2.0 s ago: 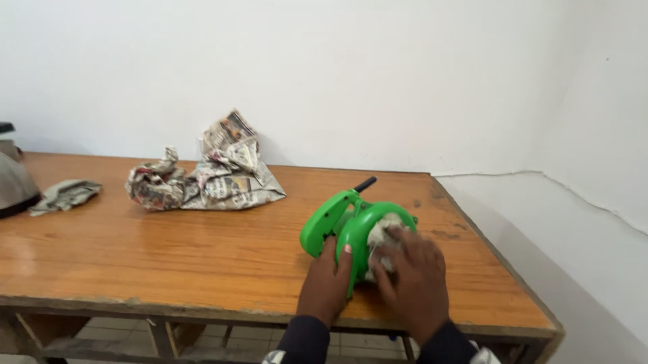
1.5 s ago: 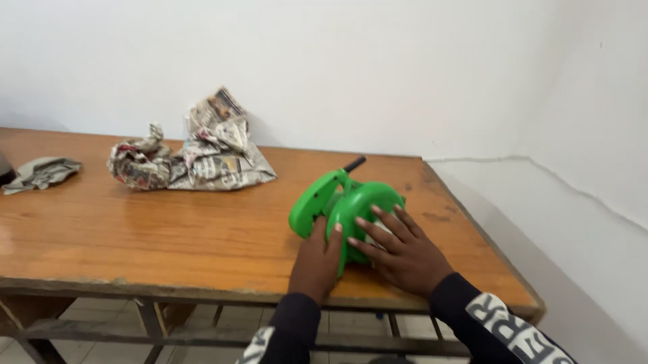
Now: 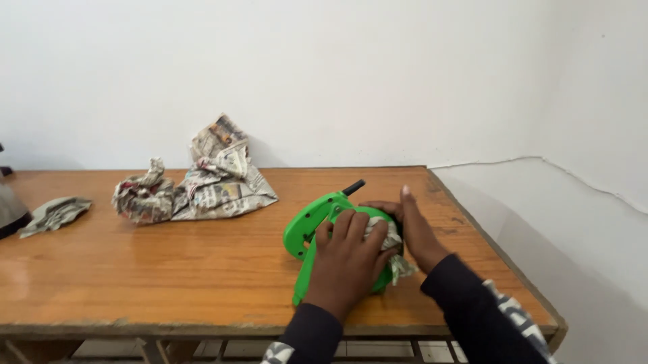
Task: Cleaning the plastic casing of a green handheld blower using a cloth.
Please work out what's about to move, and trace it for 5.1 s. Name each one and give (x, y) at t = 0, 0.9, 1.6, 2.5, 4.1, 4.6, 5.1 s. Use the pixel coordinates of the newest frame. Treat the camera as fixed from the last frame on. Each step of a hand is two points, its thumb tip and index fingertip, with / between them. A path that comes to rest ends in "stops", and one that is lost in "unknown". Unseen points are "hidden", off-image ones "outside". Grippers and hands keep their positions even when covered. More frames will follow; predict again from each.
green handheld blower: (339, 235) (349, 238) (352, 238) (346, 238) (376, 245) (372, 251) (379, 267)
crumpled newspaper wiping wad: (390, 248) (341, 275) (345, 214) (321, 266) (321, 229) (340, 260) (389, 334)
left hand: (393, 253)/(385, 221) (350, 248)/(316, 218) (350, 226)/(335, 198) (315, 284)/(316, 243) (329, 231)/(318, 219) (361, 263)/(329, 254) (383, 346)/(379, 328)
right hand: (400, 191)/(362, 208) (378, 202)/(372, 209) (377, 202)/(374, 207) (377, 206)/(372, 209) (423, 214)/(400, 226) (411, 250)/(402, 231) (401, 289)/(430, 262)

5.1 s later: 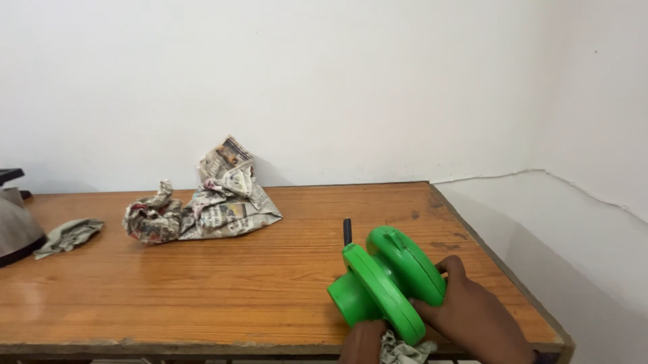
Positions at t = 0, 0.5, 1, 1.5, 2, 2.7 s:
green handheld blower: (390, 281) (388, 273) (385, 271) (385, 268) (382, 269) (391, 268)
crumpled newspaper wiping wad: (403, 351) (369, 310) (346, 273) (347, 272) (339, 266) (335, 272)
left hand: (397, 363)/(392, 345) outside/(353, 350) (339, 276)/(335, 251) (334, 277)/(330, 256) (331, 273)/(327, 252) (347, 289)/(321, 266)
right hand: (413, 303)/(442, 274) (403, 293)/(419, 253) (401, 290)/(421, 251) (396, 284)/(417, 249) (396, 285)/(416, 245) (409, 279)/(419, 249)

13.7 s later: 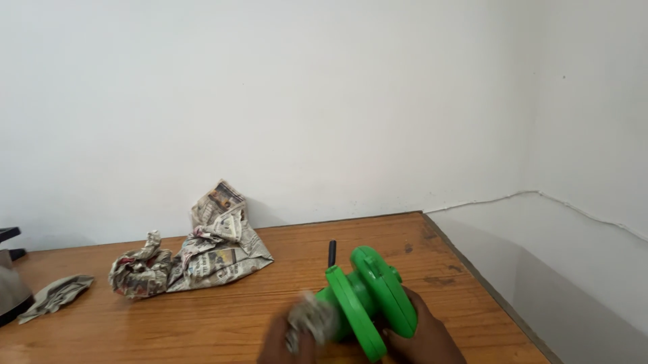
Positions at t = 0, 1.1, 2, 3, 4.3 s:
crumpled newspaper wiping wad: (310, 320) (353, 356) outside (322, 291) (314, 298)
left hand: (302, 354)/(284, 323) outside/(356, 348) outside (317, 300)/(317, 276) (316, 308)/(316, 283)
right hand: (382, 330)/(402, 286) (389, 330)/(399, 294) (390, 330)/(397, 300) (389, 328)/(393, 301) (375, 322)/(395, 276)

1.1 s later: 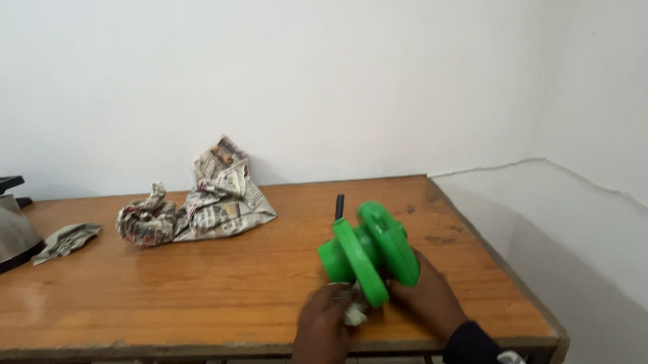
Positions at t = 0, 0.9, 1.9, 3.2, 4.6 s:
crumpled newspaper wiping wad: (353, 303) (360, 325) (325, 243) (318, 248) (348, 304)
left hand: (352, 319)/(357, 296) (350, 332)/(359, 313) (321, 250)/(321, 228) (320, 259)/(320, 235) (347, 317)/(353, 297)
right hand: (389, 281)/(400, 248) (390, 281)/(398, 254) (390, 278)/(395, 254) (376, 273)/(398, 231) (378, 270)/(394, 231)

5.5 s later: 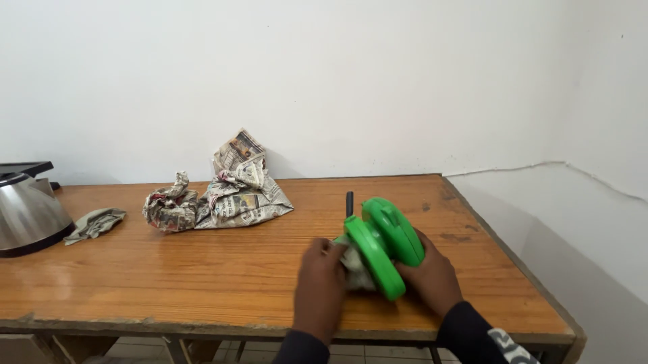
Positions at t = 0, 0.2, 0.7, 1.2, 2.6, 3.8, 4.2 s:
green handheld blower: (383, 245) (377, 247) (386, 244) (375, 245) (367, 248) (374, 243) (371, 241)
crumpled newspaper wiping wad: (353, 265) (367, 293) (329, 240) (330, 239) (326, 240) (357, 265) (376, 289)
left hand: (335, 262)/(340, 249) (360, 291)/(366, 276) (342, 266)/(322, 231) (337, 258)/(335, 242) (321, 241)/(325, 237) (368, 286)/(356, 258) (374, 310)/(367, 269)
right hand: (395, 267)/(413, 228) (393, 262)/(411, 227) (393, 258)/(404, 233) (386, 261)/(407, 226) (381, 267)/(399, 227) (398, 279)/(405, 267) (396, 278)/(399, 267)

